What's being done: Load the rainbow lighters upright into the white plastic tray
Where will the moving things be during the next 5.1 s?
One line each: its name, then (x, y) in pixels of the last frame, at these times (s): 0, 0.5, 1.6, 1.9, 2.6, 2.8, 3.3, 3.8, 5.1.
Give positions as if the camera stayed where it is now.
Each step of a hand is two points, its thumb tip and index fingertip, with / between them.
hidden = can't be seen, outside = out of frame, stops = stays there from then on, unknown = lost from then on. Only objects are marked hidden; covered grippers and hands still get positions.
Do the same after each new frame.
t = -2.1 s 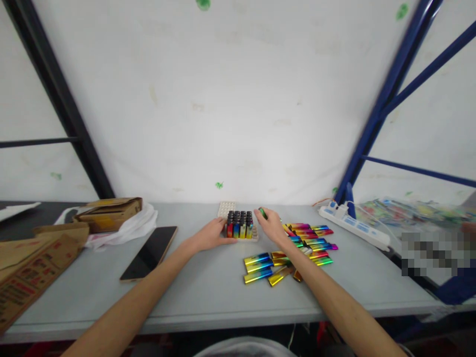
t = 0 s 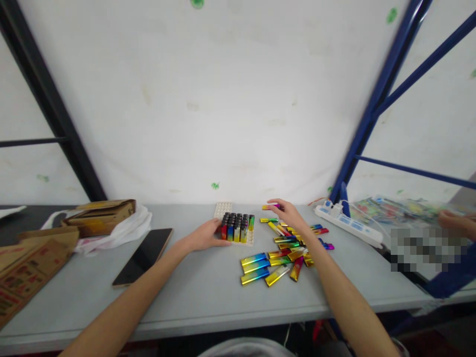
magenta and gold lighter: (272, 207) (261, 210) (266, 211) (263, 211) (263, 222) (252, 224) stops
right hand: (270, 206)/(268, 207) (260, 203)/(259, 213) (266, 198)/(260, 214) (258, 211)/(258, 214) (253, 226)/(257, 230) (249, 232)/(256, 234) (280, 227)/(279, 225) (273, 222)/(273, 220) (255, 215)/(261, 224)

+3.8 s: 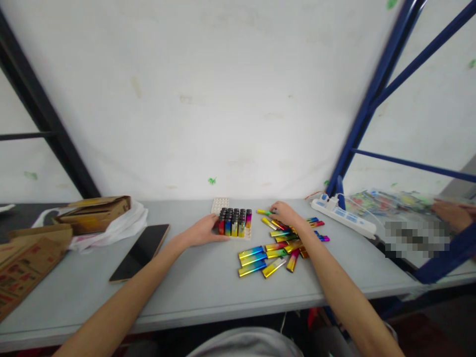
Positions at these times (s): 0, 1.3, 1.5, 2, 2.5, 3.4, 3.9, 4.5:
green and gold lighter: (266, 212) (259, 211) (258, 211) (257, 207) (257, 218) (249, 223) stops
red and gold lighter: hidden hidden (287, 220) (287, 220) (287, 220) (287, 220) (280, 205) (262, 210)
right hand: (271, 216)/(270, 214) (252, 209)/(259, 218) (250, 209)/(259, 219) (250, 207)/(253, 214) (247, 222)/(256, 229) (282, 217)/(280, 214) (279, 207)/(278, 207) (260, 199)/(258, 205)

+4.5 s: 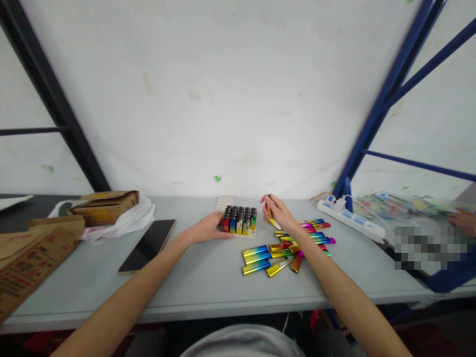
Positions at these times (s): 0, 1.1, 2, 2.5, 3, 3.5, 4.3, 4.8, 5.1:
red and gold lighter: (268, 208) (263, 210) (255, 219) (253, 224) stops
blue and gold lighter: (254, 251) (254, 251) (254, 251) (254, 251) (254, 251) (250, 238) (267, 203) (265, 210) (266, 209)
right hand: (265, 197)/(262, 204) (261, 200)/(264, 217) (249, 217)/(253, 216) (252, 217)/(254, 217) (266, 249)/(264, 244) (259, 235)/(258, 232) (260, 201)/(258, 203) (256, 209)/(267, 218) (257, 207)/(266, 217)

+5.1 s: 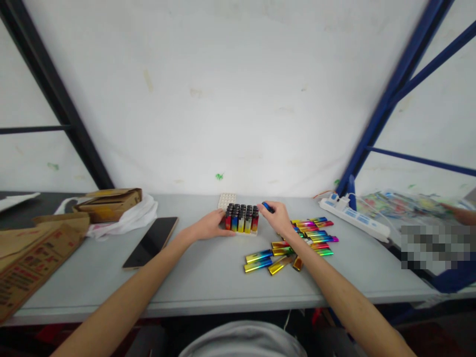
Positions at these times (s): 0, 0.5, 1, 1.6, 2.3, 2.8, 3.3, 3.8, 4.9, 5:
white plastic tray: (241, 229) (240, 230) (241, 230) (240, 229) (240, 230) (255, 217) (258, 208) stops
white plastic tray: (227, 199) (227, 199) (227, 199) (227, 199) (227, 199) (227, 199) (231, 197) (223, 218) (258, 227) (259, 228)
blue and gold lighter: (268, 207) (266, 207) (261, 214) (261, 216) (255, 223) (265, 212) (269, 203) (269, 203) hidden hidden
silver and gold lighter: hidden hidden hidden hidden hidden (275, 219) (275, 219) (274, 209) (268, 202) (267, 204)
left hand: (236, 234)/(234, 220) (235, 234)/(233, 219) (235, 234)/(235, 219) (236, 235)/(234, 221) (236, 234)/(234, 219) (248, 222)/(243, 216) (248, 209)/(241, 201) (220, 232)/(217, 224) (247, 238)/(244, 222) (247, 239)/(244, 222)
right hand: (259, 205)/(268, 215) (255, 206)/(262, 215) (249, 217)/(250, 218) (250, 222)/(254, 217) (252, 222)/(253, 212) (285, 205)/(287, 206) (280, 217)/(280, 215) (274, 212)/(273, 210) (266, 194)/(267, 211) (265, 197)/(268, 212)

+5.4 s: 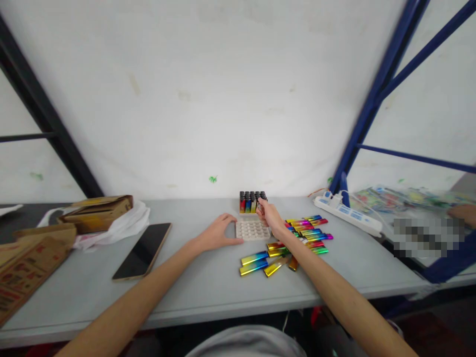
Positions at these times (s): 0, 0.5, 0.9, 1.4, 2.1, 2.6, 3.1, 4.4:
silver and gold lighter: (260, 205) (257, 209) (247, 215) (239, 220) (232, 217) stops
blue and gold lighter: (254, 258) (254, 258) (254, 258) (254, 258) (253, 251) (260, 213) (258, 207) (252, 218)
right hand: (258, 201)/(262, 214) (256, 199)/(255, 216) (244, 214)/(244, 212) (240, 219)/(239, 216) (256, 258)/(256, 250) (254, 208)/(256, 214) (251, 206)/(259, 216) (249, 209)/(252, 217)

